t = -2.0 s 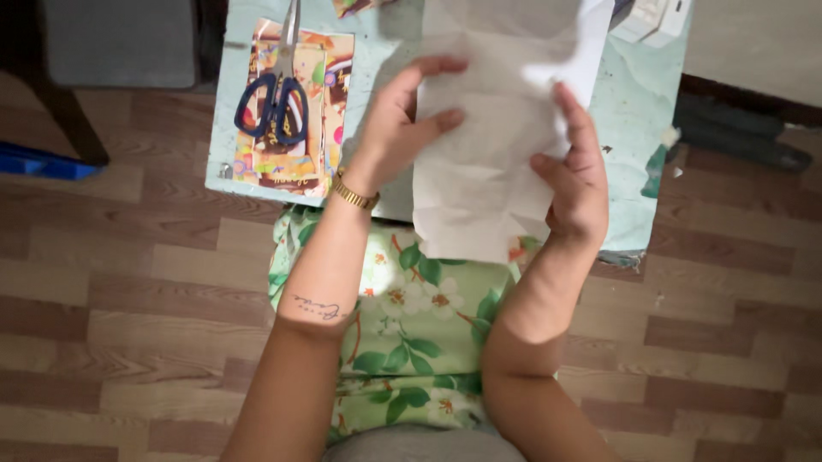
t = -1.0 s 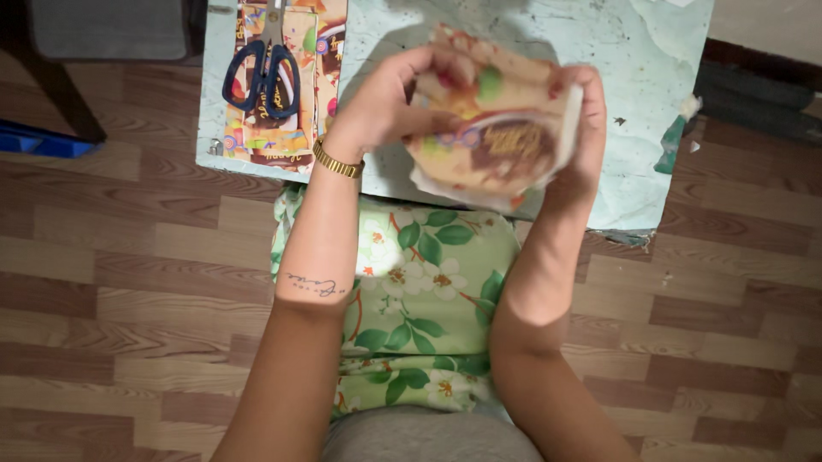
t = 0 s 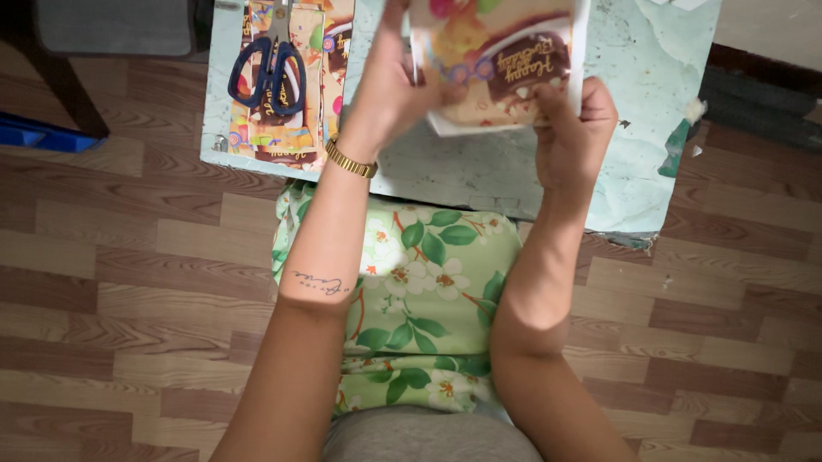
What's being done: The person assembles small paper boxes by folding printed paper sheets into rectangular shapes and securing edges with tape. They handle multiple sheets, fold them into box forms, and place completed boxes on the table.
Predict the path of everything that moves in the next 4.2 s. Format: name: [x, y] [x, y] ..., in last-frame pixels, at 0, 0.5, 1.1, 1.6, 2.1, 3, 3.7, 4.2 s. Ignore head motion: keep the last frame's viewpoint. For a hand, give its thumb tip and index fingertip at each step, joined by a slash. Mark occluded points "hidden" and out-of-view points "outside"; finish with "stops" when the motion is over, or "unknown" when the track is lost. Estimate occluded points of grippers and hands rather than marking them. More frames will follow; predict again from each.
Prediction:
birthday wrapping paper sheet: [496, 62] [533, 50] [535, 47] [543, 45] [545, 46] [543, 54] [531, 102] [536, 85]
left hand: [466, 91]/outside [454, 84]/[462, 24] [449, 51]/[439, 26] [457, 58]/[443, 43] [456, 56]/[426, 71] [442, 35]/[446, 17] [467, 88]/[466, 73] [469, 96]/[473, 48]
right hand: [547, 86]/[558, 92] [556, 79]/[585, 60] [543, 85]/[580, 56] [551, 84]/[590, 55] [555, 83]/[583, 60] [544, 88]/[562, 46] [569, 114]/[581, 93] [570, 102]/[577, 89]

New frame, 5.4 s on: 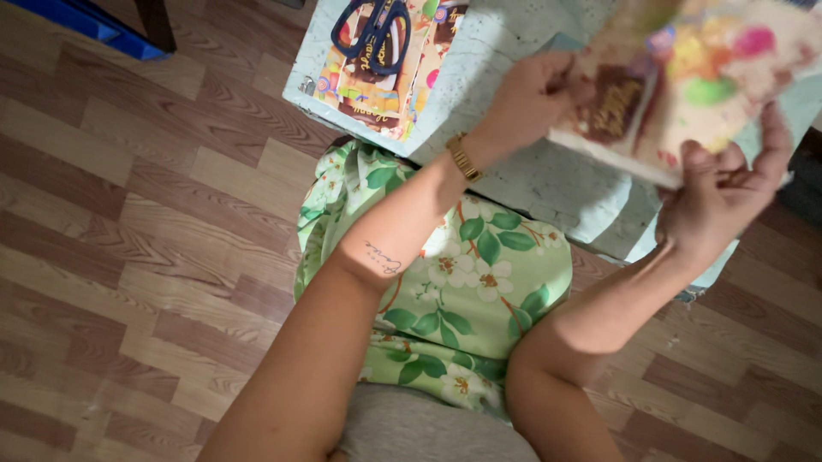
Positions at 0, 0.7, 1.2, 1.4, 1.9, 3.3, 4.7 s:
birthday wrapping paper sheet: [681, 87] outside outside outside outside [502, 121] [460, 61]
blue patterned box: [624, 100] [624, 100] outside outside stops
blue-handled scissors: [375, 23] [375, 23] [375, 23] [375, 23] [375, 23] [399, 19] [398, 18]
stack of wrapping paper pieces: [385, 58] [385, 58] [385, 58] [385, 58] [385, 58] [411, 68] [406, 57]
left hand: [591, 87]/[587, 84] outside outside outside [574, 48]/outside [399, 73]/[403, 23] [397, 59]/[366, 5]
right hand: [692, 149]/[754, 114] [632, 119]/[707, 68] [755, 20]/outside outside [649, 37]/outside [552, 121]/[574, 64] [484, 41]/[508, 16]

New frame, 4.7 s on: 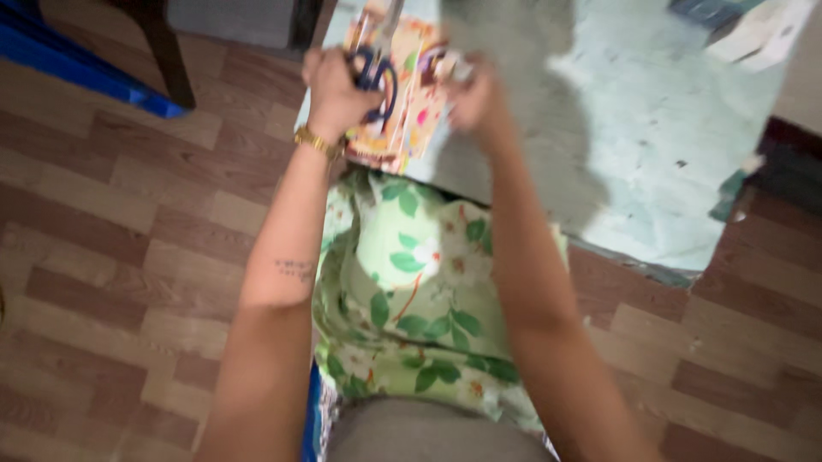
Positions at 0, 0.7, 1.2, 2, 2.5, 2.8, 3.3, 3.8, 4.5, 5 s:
blue-handled scissors: [375, 64] [389, 50] [365, 56] stops
small gift-wrapped box: outside outside outside [550, 37] [557, 37] [552, 38] [548, 32] [546, 35] [561, 50] [556, 58]
left hand: [377, 97]/[350, 58] [413, 111]/[367, 27] [537, 83]/[530, 31] [540, 48]/[547, 17] [538, 61]/outside [542, 57]/outside [564, 69]/outside [546, 68]/outside [541, 59]/outside [532, 67]/[545, 27]
right hand: [447, 79]/[466, 60] [461, 112]/[479, 78] outside [602, 33]/[568, 27] [567, 43]/outside [556, 58]/[590, 12] [547, 64]/[590, 6] [561, 67]/[589, 6] [577, 54]/[584, 4] [549, 61]/[559, 16]

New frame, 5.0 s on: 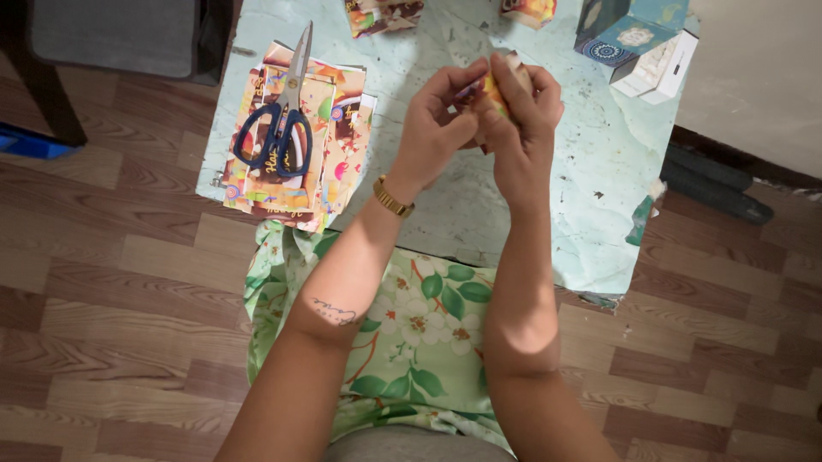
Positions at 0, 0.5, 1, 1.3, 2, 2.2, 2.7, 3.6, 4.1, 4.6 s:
small gift-wrapped box: [496, 100] [497, 100] [499, 100] [497, 99] [469, 96] [472, 94] [482, 113] [488, 115] [487, 124] [496, 128]
small piece of clear tape: hidden hidden hidden hidden hidden hidden hidden hidden [510, 98] [583, 106]
left hand: [473, 114]/[482, 70] [470, 115]/[485, 65] [475, 107]/[486, 65] [477, 112]/[490, 60] [495, 135]/[480, 47] [497, 137]/[486, 48] [502, 154]/[495, 65] [498, 134]/[493, 72] [504, 135]/[493, 77] [502, 141]/[495, 85]
right hand: [492, 115]/[498, 67] [493, 120]/[498, 65] [492, 115]/[498, 67] [495, 106]/[503, 58] [492, 112]/[497, 94] [492, 105]/[499, 92] [514, 107]/[505, 114] [504, 111]/[510, 112] [505, 112]/[516, 113] [603, 103]/[600, 104]

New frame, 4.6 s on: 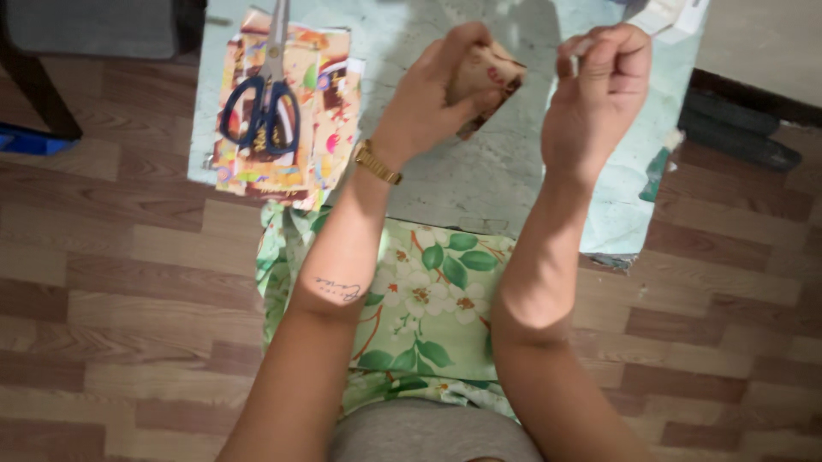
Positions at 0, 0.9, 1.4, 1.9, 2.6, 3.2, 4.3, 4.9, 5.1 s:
small gift-wrapped box: [485, 85] [477, 101] [480, 96] [494, 83] [485, 85] [461, 29] [458, 52] stops
small piece of clear tape: [581, 47] [668, 136] [670, 133] hidden hidden hidden hidden hidden hidden
left hand: [493, 98]/[479, 34] [491, 109]/[483, 56] [492, 111]/[486, 54] [486, 109]/[478, 52] [481, 107]/[483, 55] [390, 24]/[463, 8] [445, 48]/[426, 8] stops
right hand: [604, 40]/[601, 42] [667, 135]/[669, 132] [666, 133]/[705, 127] [515, 125]/[561, 55] [485, 106]/[495, 64] [465, 92]/[507, 37] [471, 88]/[481, 53] [470, 91]/[476, 55] [466, 94]/[475, 63]

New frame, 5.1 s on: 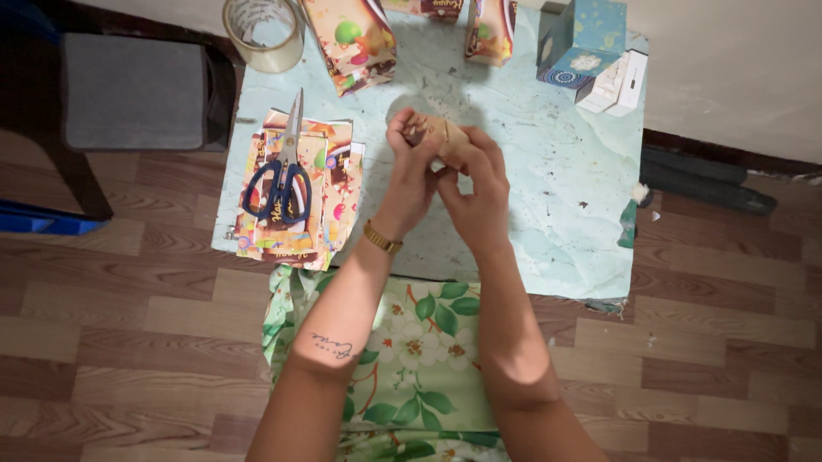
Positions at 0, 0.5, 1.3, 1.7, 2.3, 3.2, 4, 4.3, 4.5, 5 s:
left hand: [429, 139]/[413, 112] [429, 139]/[411, 111] [426, 138]/[407, 109] [427, 140]/[406, 112] [427, 138]/[406, 109] [431, 137]/[407, 109] [414, 134]/[402, 106] stops
right hand: [448, 169]/[452, 146] [447, 165]/[450, 138] [444, 165]/[449, 148] [447, 167]/[451, 139] [443, 167]/[451, 143] [447, 166]/[453, 138] [442, 159]/[462, 137] [449, 151]/[458, 136] [456, 152]/[469, 130] [447, 155]/[459, 153]

